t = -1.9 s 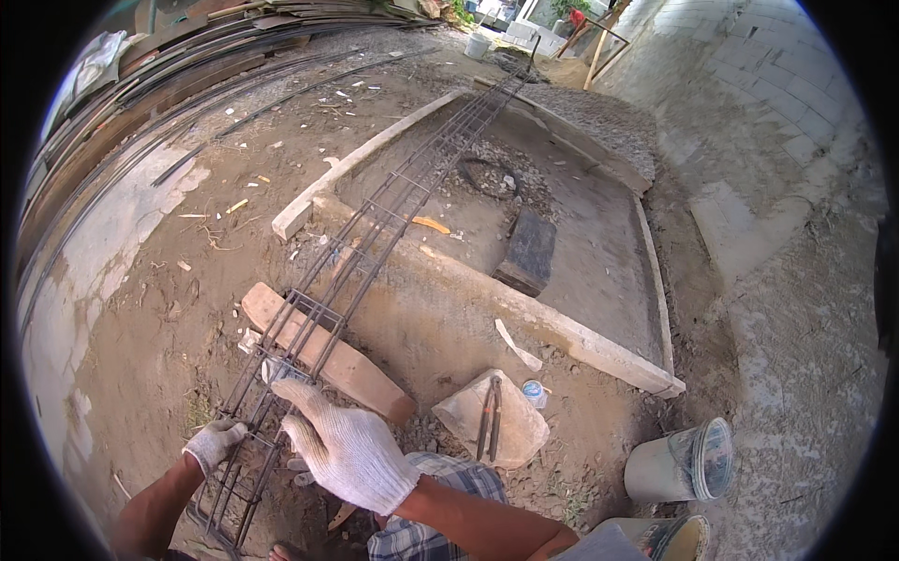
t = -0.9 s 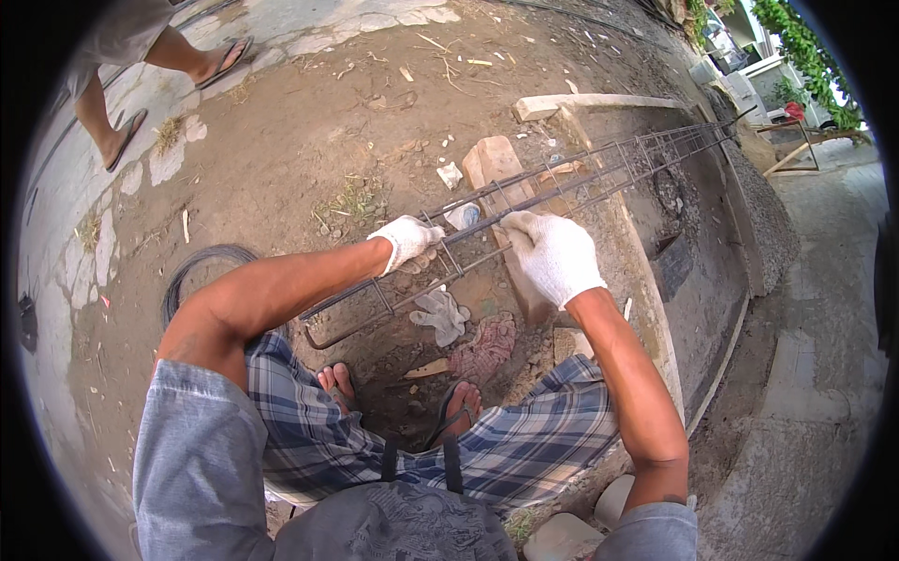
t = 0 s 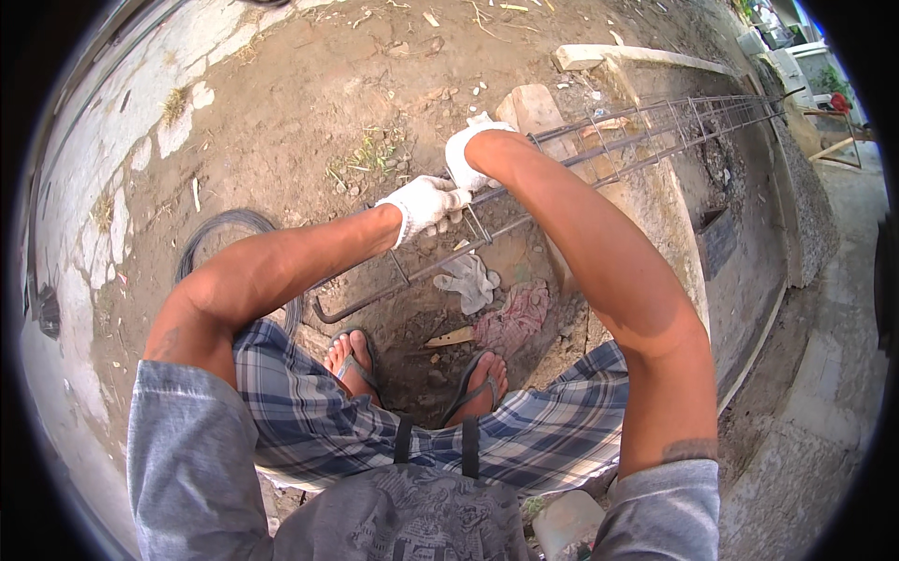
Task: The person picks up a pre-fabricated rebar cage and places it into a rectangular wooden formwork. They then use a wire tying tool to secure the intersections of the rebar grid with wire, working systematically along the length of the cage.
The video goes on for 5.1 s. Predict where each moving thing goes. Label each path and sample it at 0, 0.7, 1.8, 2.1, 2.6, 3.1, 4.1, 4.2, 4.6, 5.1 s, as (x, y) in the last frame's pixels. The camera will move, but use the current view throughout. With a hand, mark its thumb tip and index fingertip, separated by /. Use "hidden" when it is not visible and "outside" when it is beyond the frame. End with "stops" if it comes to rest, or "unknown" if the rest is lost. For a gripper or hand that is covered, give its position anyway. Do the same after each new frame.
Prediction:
short piece of tie wire: hidden (479, 203) (473, 197) (476, 197) (483, 207) (476, 213) (450, 214) (446, 211) (442, 213) (449, 208)
left hand: (471, 198)/(467, 205) (470, 196)/(467, 209) (473, 188)/(468, 206) (477, 188)/(466, 212) (483, 192)/(471, 213) (479, 194)/(467, 209) (461, 188)/(447, 208) (461, 188)/(446, 210) (457, 190)/(444, 211) (463, 200)/(452, 201)
right hand: (478, 169)/(474, 167) (481, 196)/(485, 199) (479, 203)/(485, 201) (489, 196)/(499, 198) (492, 219)/(497, 209) (466, 256)/(473, 248) (411, 239)/(427, 243) (410, 238)/(421, 247) (409, 254)/(421, 255) (449, 163)/(447, 160)

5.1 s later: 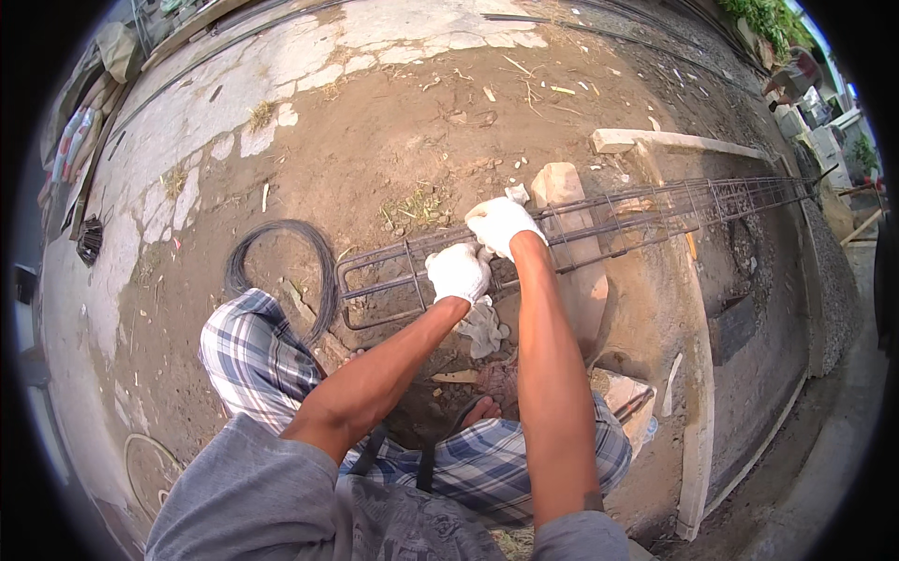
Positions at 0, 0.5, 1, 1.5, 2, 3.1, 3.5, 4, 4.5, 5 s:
metal tying pincers: (636, 404) hidden hidden hidden hidden (632, 411) (642, 422) (589, 275) (526, 252) (523, 251)
short piece of tie wire: (472, 259) (478, 255) (484, 251) (492, 255) (489, 257) hidden hidden (489, 256) (503, 255) (503, 259)
left hand: (486, 255)/(478, 256) (480, 267)/(480, 260) (491, 272)/(491, 264) (492, 265)/(486, 260) (488, 264)/(483, 260) (464, 255)/(457, 243) (470, 257)/(464, 246) (483, 264)/(479, 257) (491, 265)/(488, 266) (491, 267)/(489, 267)
right hand: (478, 220)/(478, 219) (482, 246)/(489, 241) (480, 238)/(495, 256) (506, 263)/(503, 255) (501, 262)/(505, 255) (608, 419)/(628, 427) (637, 424)/(635, 419) (635, 320)/(625, 285) (582, 247)/(558, 217) (578, 251)/(559, 231)

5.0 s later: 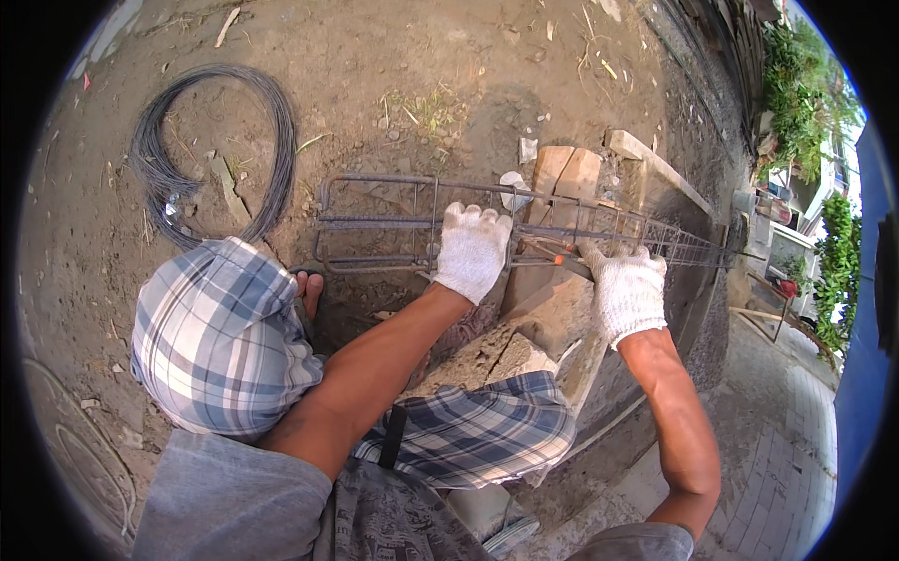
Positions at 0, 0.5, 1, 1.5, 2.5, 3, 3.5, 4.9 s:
metal tying pincers: (570, 262) (569, 260) (560, 277) (571, 275) (560, 268) (571, 253) (558, 269) (565, 386)
right hand: (605, 281)/(592, 246) (573, 282)/(583, 284) (581, 307)/(589, 272) (577, 299)/(590, 299) (573, 294)/(580, 290) (598, 283)/(593, 249) (561, 300)/(577, 294) (560, 387)/(560, 379)

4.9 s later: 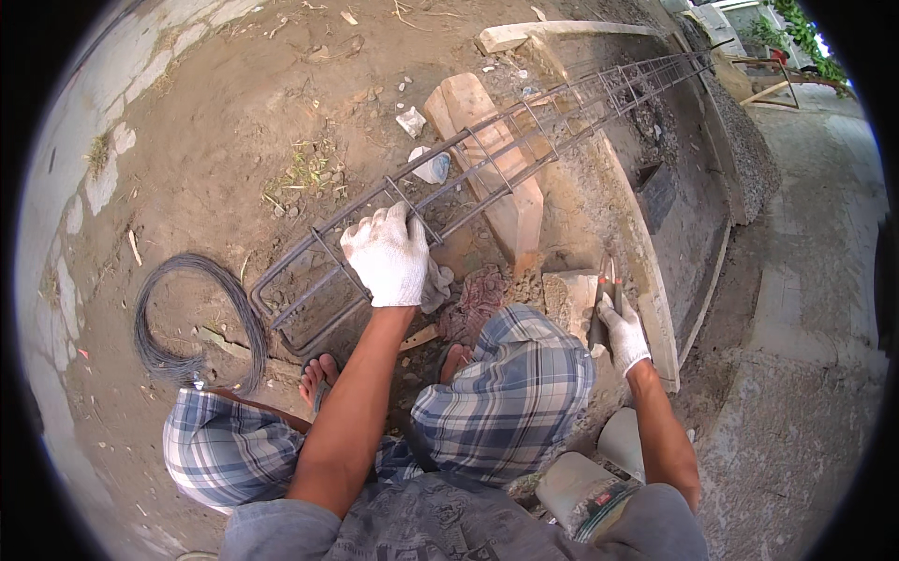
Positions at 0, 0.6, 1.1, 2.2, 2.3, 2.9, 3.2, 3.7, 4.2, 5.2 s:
metal tying pincers: (605, 302) (566, 377) (603, 322) (786, 486) (781, 490) (801, 490) (812, 471) (854, 403) (837, 332) (822, 182)
left hand: (411, 220)/(400, 210) (421, 209)/(409, 196) (504, 348)/(512, 338) unknown
right hand: (599, 307)/(598, 297) (570, 359)/(563, 360) (591, 304)/(585, 304) (798, 458)/(795, 461) (794, 461)/(792, 464) (809, 478)/(806, 473) (819, 459)/(816, 457) (857, 395)/(852, 390) (841, 324)/(836, 321) (822, 171)/(815, 171)

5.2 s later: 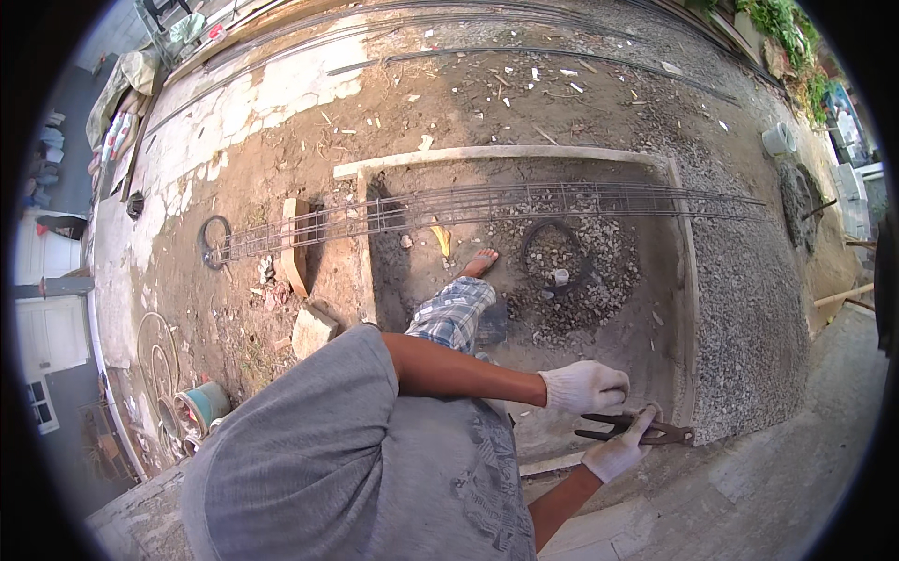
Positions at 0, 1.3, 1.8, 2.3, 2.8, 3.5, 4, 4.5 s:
metal tying pincers: (639, 431) (643, 307) (624, 272) (599, 254) (634, 306) (621, 301) (575, 289) (584, 269)
left hand: (620, 396)/(620, 393) (643, 282)/(642, 279) (627, 250)/(625, 246) (576, 225)/(575, 224) (474, 206)/(474, 207) (483, 273)/(479, 274) (489, 254)/(484, 253) (502, 212)/(503, 211)
right hand: (652, 412)/(648, 405) (661, 274)/(661, 275) (637, 240)/(634, 242) (612, 217)/(607, 219) (645, 281)/(641, 280) (632, 281)/(627, 282) (599, 266)/(590, 271) (520, 250)/(508, 252)

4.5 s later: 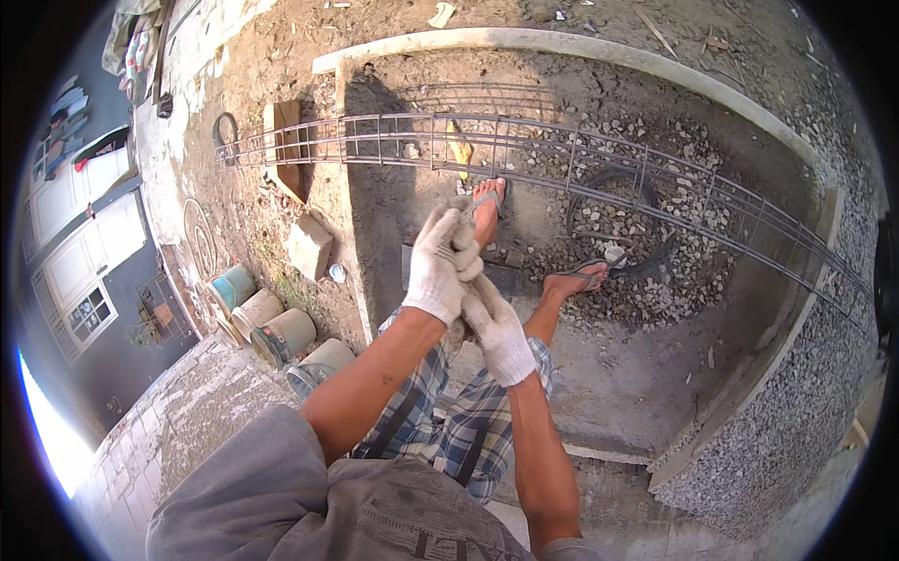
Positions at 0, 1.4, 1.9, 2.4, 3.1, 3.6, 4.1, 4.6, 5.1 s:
thin tie wire strands: (464, 269) (545, 297) (532, 308) (552, 295) (594, 258) (588, 234) (592, 203) (579, 190) (577, 189)
left hand: (454, 213)/(465, 205) (537, 286)/(540, 281) (524, 288)/(525, 281) (532, 247)/(526, 228) (562, 199)/(564, 188) (563, 197)/(557, 190) (563, 195)/(559, 187) (570, 198)/(574, 189) (569, 200)/(575, 192)
right hand: (468, 299)/(467, 274) (559, 320)/(558, 306) (540, 322)/(541, 309) (556, 307)/(558, 299) (600, 270)/(603, 260) (590, 255)/(596, 242) (596, 219)/(597, 216) (597, 187)/(599, 185) (587, 189)/(594, 188)

